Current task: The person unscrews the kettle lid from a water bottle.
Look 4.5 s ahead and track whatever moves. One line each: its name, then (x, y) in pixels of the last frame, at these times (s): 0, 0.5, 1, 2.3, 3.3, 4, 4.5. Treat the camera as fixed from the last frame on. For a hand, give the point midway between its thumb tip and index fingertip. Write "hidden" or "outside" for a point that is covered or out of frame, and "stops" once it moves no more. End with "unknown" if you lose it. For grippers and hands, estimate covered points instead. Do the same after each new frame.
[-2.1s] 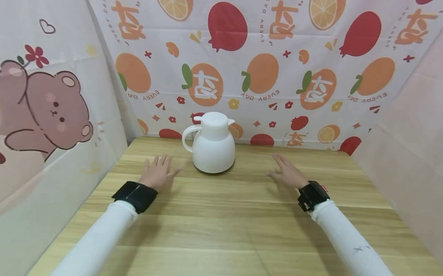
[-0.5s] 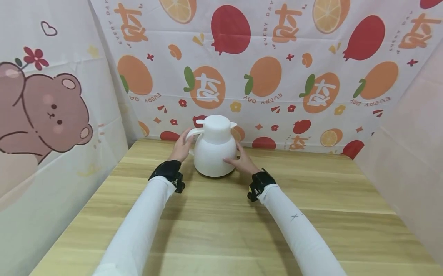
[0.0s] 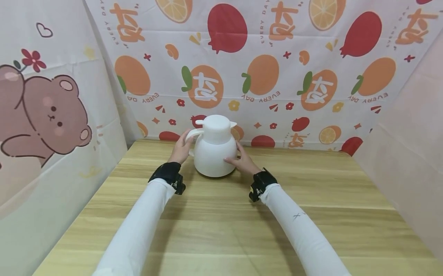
white kettle with handle: (215, 154) (216, 156) (219, 158) (223, 160) (227, 163) (229, 165) (231, 167)
white kettle lid with lever: (217, 122) (218, 123) (221, 124) (225, 126) (230, 129) (233, 131) (235, 133)
left hand: (179, 132) (180, 134) (183, 135) (187, 137) (191, 141) (194, 142) (196, 145)
right hand: (219, 148) (220, 149) (223, 150) (227, 153) (232, 157) (234, 159) (236, 161)

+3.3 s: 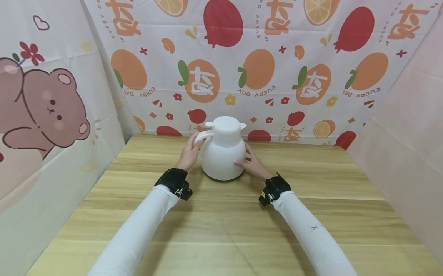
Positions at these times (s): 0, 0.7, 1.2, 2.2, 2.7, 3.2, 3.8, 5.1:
white kettle with handle: (224, 157) (226, 159) (227, 161) (230, 163) (233, 165) (235, 168) (236, 170) (239, 174)
white kettle lid with lever: (226, 123) (229, 125) (231, 127) (235, 128) (237, 131) (239, 133) (241, 135) (243, 139)
left hand: (188, 135) (191, 136) (193, 139) (196, 140) (198, 143) (200, 146) (201, 149) (205, 156)
right hand: (228, 151) (231, 153) (233, 155) (236, 157) (239, 159) (242, 161) (243, 162) (245, 166)

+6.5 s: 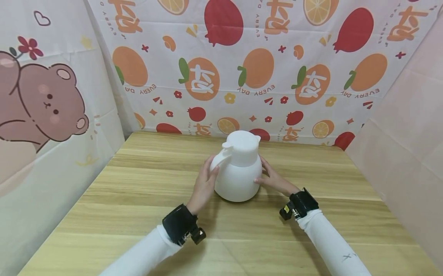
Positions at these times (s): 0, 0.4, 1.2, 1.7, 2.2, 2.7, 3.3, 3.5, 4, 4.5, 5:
white kettle with handle: (238, 175) (239, 177) (239, 177) (238, 178) (239, 179) (239, 181) (239, 183) (239, 183) (240, 185) (241, 187) (242, 190)
white kettle lid with lever: (242, 141) (243, 142) (244, 143) (244, 143) (243, 144) (244, 146) (244, 148) (245, 149) (246, 151) (248, 154) (249, 157)
left hand: (206, 161) (206, 164) (208, 166) (208, 166) (212, 170) (216, 175) (223, 180) (225, 181) (231, 185) (235, 189) (238, 193)

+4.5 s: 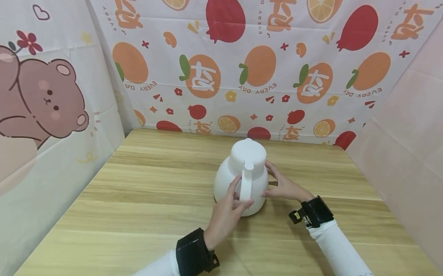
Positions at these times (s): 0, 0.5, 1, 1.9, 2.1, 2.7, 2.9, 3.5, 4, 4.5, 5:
left hand: (236, 188) (238, 192) (240, 196) (240, 205) (240, 206) (243, 206) (244, 200) stops
right hand: (250, 176) (251, 179) (252, 181) (247, 181) (247, 181) (252, 164) (243, 156) (222, 162) (223, 164) (226, 165) (233, 169)

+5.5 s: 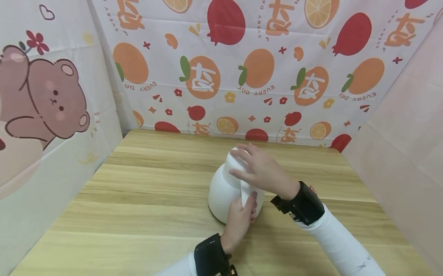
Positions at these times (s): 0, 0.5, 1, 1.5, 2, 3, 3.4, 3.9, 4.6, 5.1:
right hand: (219, 163) (219, 162) (221, 167) (217, 159) (218, 159) (221, 163) (219, 161) (220, 163) (223, 165) (227, 168)

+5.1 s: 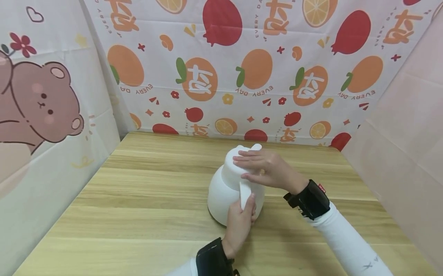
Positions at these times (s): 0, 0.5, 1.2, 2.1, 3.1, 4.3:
right hand: (227, 172) (214, 163) (219, 169) (219, 168) (231, 174) (228, 170)

